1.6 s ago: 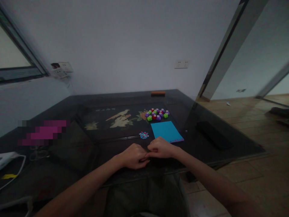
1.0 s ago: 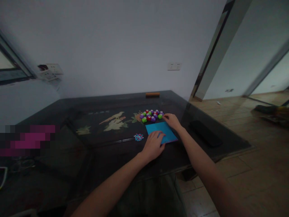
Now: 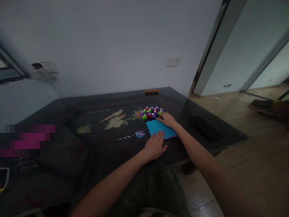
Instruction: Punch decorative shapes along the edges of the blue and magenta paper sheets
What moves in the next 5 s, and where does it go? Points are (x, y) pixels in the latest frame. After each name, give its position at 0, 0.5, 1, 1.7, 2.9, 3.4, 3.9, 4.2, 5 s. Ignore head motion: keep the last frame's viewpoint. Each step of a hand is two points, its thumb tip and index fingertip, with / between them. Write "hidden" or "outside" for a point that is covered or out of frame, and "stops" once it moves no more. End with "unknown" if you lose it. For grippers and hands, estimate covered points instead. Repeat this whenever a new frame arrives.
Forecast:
blue paper sheet: (161, 130) (162, 128) (162, 128) (163, 127) (137, 114) stops
left hand: (168, 146)/(165, 134) (167, 146)/(165, 134) (167, 146)/(165, 134) (167, 146)/(166, 135) (131, 115)/(128, 113) (132, 115)/(127, 111) (132, 114)/(131, 114) stops
right hand: (157, 119)/(160, 119) (158, 118)/(160, 118) (163, 119)/(163, 119) (167, 127)/(167, 126) (143, 115)/(143, 114) (141, 115)/(143, 110) (142, 115)/(143, 111) (142, 116)/(143, 113) (142, 118)/(142, 115)

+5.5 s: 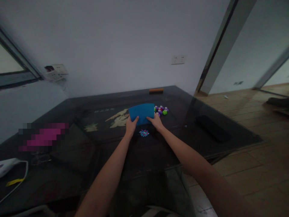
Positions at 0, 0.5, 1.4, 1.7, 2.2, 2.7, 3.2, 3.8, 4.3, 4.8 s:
blue paper sheet: (142, 114) (141, 115) (131, 118) (127, 121) (120, 130) (118, 135) (119, 139) stops
left hand: (138, 116)/(137, 115) (137, 116)/(135, 114) (127, 119)/(125, 117) (124, 120)/(121, 116) (115, 121)/(116, 118) (115, 124)/(116, 122) (116, 129)/(117, 126) (115, 130)/(117, 128) stops
right hand: (146, 117)/(146, 114) (146, 118)/(146, 113) (139, 121)/(139, 119) (138, 124)/(139, 122) (133, 131)/(133, 125) (131, 132)/(135, 121) (139, 121)/(138, 118) (140, 123)/(139, 121) stops

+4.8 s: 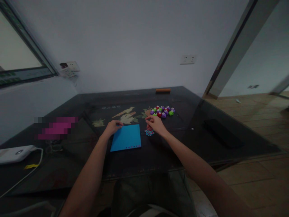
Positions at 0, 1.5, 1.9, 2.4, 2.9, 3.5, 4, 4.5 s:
bunch of colorful craft punches: (163, 112) (163, 112) (163, 112) (164, 110) (163, 110) (143, 111) (126, 114) (127, 115)
left hand: (120, 127)/(122, 126) (121, 122)/(121, 118) (140, 113)/(143, 112) (163, 110)/(164, 107) (161, 111)/(161, 107) (141, 111)/(143, 108) (125, 114)/(126, 110) unknown
right hand: (146, 122)/(145, 121) (146, 121)/(145, 120) (164, 105)/(163, 105) (163, 109)/(162, 105) (162, 116)/(162, 107) (141, 116)/(144, 108) (123, 119)/(127, 110) (127, 123)/(126, 111)

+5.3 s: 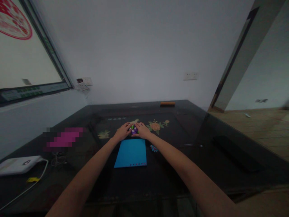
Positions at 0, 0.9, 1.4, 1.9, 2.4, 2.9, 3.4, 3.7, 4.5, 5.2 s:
left hand: (132, 129)/(133, 124) (144, 140)/(146, 140) (160, 191)/(154, 193) (160, 189)/(153, 190) stops
right hand: (132, 136)/(134, 124) (147, 135)/(148, 135) (159, 177)/(165, 178) stops

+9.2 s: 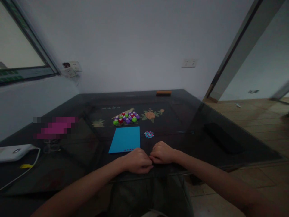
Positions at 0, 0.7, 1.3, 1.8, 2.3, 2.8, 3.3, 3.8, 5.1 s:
blue paper sheet: (126, 139) (126, 139) (127, 138) (127, 136) (128, 137) (128, 136) (127, 136) (127, 136) (127, 132)
left hand: (150, 167)/(145, 168) (119, 154)/(122, 146) (120, 151)/(123, 147) (121, 148)/(124, 144) (119, 135)/(121, 134) (122, 129)/(123, 125) (123, 134)/(124, 125) (122, 133)/(124, 124) (117, 122)/(116, 121)
right hand: (151, 158)/(155, 159) (134, 153)/(132, 145) (135, 150)/(133, 146) (136, 147)/(134, 143) (138, 137)/(137, 133) (133, 132)/(137, 124) (134, 133)/(135, 123) (134, 133)/(136, 124) (134, 124)/(133, 123)

